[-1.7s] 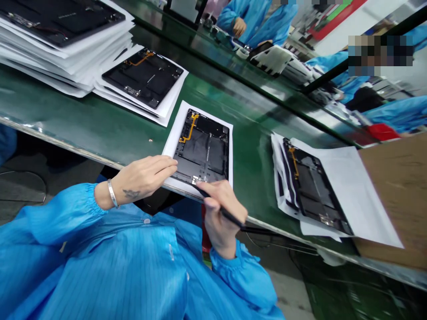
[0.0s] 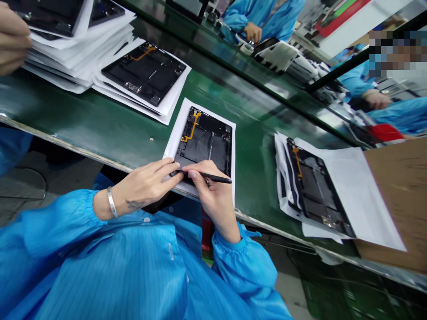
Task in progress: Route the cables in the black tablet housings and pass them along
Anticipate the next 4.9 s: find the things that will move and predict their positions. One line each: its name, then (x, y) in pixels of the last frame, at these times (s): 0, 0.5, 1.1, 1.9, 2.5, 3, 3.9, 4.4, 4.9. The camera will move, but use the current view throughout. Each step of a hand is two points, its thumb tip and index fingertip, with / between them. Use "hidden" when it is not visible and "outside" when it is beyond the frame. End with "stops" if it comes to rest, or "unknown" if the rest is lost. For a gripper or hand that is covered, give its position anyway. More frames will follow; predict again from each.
black tweezers: (207, 176) (230, 187) (218, 199) (269, 210) (222, 220) (248, 216) (275, 209) (248, 202) (248, 204)
left hand: (171, 180)/(183, 173) (160, 175)/(178, 176) (186, 177)/(192, 176) (168, 174)/(179, 178) (198, 185)/(209, 180) (199, 191)/(211, 185) (195, 185)/(210, 183) stops
right hand: (190, 168)/(181, 172) (211, 178)/(204, 181) (203, 189)/(195, 188) (249, 195)/(238, 188) (213, 199)/(213, 184) (236, 200)/(230, 189) (255, 197)/(241, 189) (233, 192)/(223, 191) (230, 194)/(221, 193)

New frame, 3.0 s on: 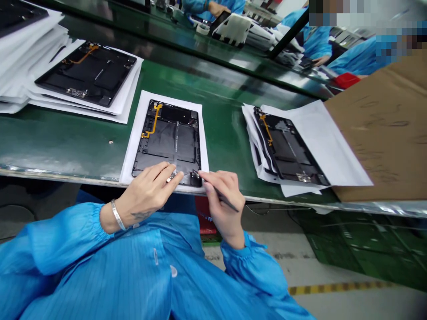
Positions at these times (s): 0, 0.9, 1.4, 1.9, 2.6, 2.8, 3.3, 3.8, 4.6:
black tweezers: (220, 195) (237, 181) (214, 181) (213, 183) (232, 162) (234, 171) (216, 175) (218, 170) (233, 175)
left hand: (170, 183)/(181, 174) (163, 178)/(179, 172) (163, 178)/(180, 175) (163, 178)/(179, 175) (163, 178)/(179, 175) (164, 178)/(180, 175) (158, 176)/(177, 175) (169, 177)/(179, 176) (160, 176)/(180, 175)
right hand: (207, 182)/(198, 172) (218, 174)/(205, 170) (199, 175)/(190, 177) (197, 178)/(188, 180) (213, 166)/(202, 167) (219, 170)/(209, 169) (197, 175)/(190, 176) (202, 171)/(193, 173) (217, 171)/(206, 171)

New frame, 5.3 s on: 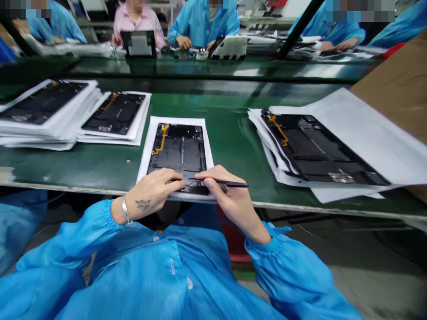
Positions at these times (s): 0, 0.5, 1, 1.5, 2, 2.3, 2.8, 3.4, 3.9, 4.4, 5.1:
black tablet housing with white paper sheet: (178, 155) (178, 155) (176, 153) (118, 91) (113, 110) stops
black tablet housing with white paper sheet: (318, 148) (318, 148) (318, 148) (318, 148) (318, 148) (318, 148) (318, 148) (321, 141) (396, 117) (341, 138) (351, 123)
left hand: (166, 185)/(185, 185) (156, 147)/(149, 133) (162, 143)/(155, 147) (103, 74)/(100, 73) (128, 122)/(125, 110) (167, 169)/(169, 148) (169, 172)/(172, 158) (166, 174)/(167, 159) (164, 174)/(166, 159) (162, 173)/(166, 160) (169, 172)/(173, 161)
right hand: (204, 178)/(194, 178) (206, 171)/(193, 173) (212, 171)/(196, 173) (210, 171)/(196, 173) (211, 172)/(196, 174) (216, 171)/(196, 175) (208, 175)/(190, 177) (354, 177)/(331, 177) outside/(414, 149) (397, 174)/(369, 177) (406, 155)/(383, 159)

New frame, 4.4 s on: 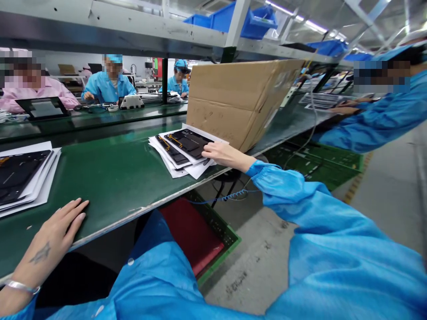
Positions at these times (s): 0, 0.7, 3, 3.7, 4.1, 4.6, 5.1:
black tablet housing with white paper sheet: (191, 143) (184, 136) (106, 191) stops
black tweezers: hidden hidden hidden (102, 223) (103, 224) (99, 215) (78, 232)
left hand: (83, 215)/(88, 202) (85, 210)/(90, 199) (78, 226)/(78, 230) (50, 238)/(53, 233) (66, 232)/(68, 233) (61, 228)/(64, 227) (58, 224)/(60, 220)
right hand: (212, 153)/(207, 158) (202, 144)/(199, 148) unknown

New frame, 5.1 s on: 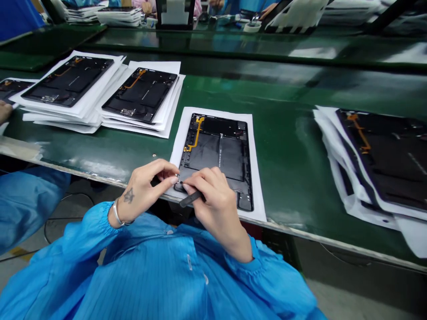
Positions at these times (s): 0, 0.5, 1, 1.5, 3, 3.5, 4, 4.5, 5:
black tweezers: (191, 197) (193, 196) (185, 213) (181, 212) hidden hidden hidden hidden hidden
left hand: (178, 178)/(179, 174) (182, 180)/(184, 183) (176, 180)/(177, 181) (164, 182)/(173, 178) (180, 189)/(188, 165) stops
right hand: (190, 184)/(183, 188) (191, 182)/(183, 187) (191, 192)/(180, 184) (186, 194)/(176, 185) (201, 188)/(189, 175) (192, 192)/(178, 179) (196, 189)/(178, 180) (191, 190)/(178, 183) (192, 185)/(180, 182)

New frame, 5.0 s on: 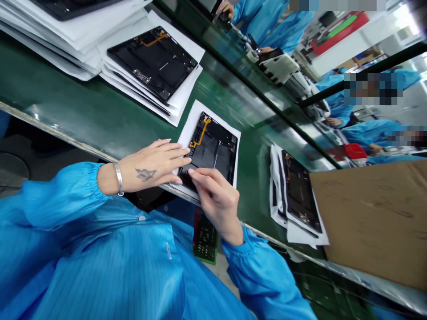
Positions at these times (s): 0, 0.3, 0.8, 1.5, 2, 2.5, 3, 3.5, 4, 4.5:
black tweezers: hidden hidden hidden (208, 217) (216, 228) (222, 187) (217, 187) (234, 198) (228, 209) (237, 202)
left hand: (179, 178)/(190, 161) (179, 178)/(190, 160) (178, 177)/(190, 160) (173, 175)/(184, 173) (174, 174)/(185, 174) (182, 184)/(191, 177) (181, 182)/(185, 178) (182, 177)/(185, 180) (194, 186)/(194, 183) (174, 170)/(190, 170)
right hand: (195, 179)/(184, 173) (194, 183)/(181, 174) (193, 182)/(179, 174) (194, 202)/(193, 192) (203, 203)/(200, 194) (205, 177)/(195, 177) (198, 178)/(190, 180) (216, 188)/(209, 190) (211, 196)/(202, 192) (217, 189)/(208, 186)

